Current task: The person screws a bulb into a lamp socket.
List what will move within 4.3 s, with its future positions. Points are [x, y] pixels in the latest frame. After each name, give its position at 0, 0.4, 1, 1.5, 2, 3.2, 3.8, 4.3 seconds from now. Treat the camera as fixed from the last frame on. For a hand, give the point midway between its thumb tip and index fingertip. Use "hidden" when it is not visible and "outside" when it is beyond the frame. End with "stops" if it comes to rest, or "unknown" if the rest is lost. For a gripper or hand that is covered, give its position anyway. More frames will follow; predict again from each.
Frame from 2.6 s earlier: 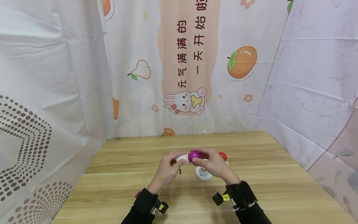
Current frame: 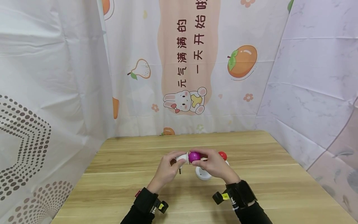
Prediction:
purple light bulb: [195, 157] [195, 157] [190, 153] [188, 152] [185, 153] [179, 168] [179, 162] [179, 158]
white plug-in lamp socket: [182, 159] [183, 160] [185, 163] [184, 163] [185, 163] [180, 177] [179, 170] [179, 165]
left hand: [189, 158] [190, 158] [190, 160] [187, 159] [187, 160] [183, 176] [180, 170] [180, 166]
right hand: [193, 158] [194, 159] [193, 153] [189, 157] [186, 160] [181, 175] [183, 169] [181, 166]

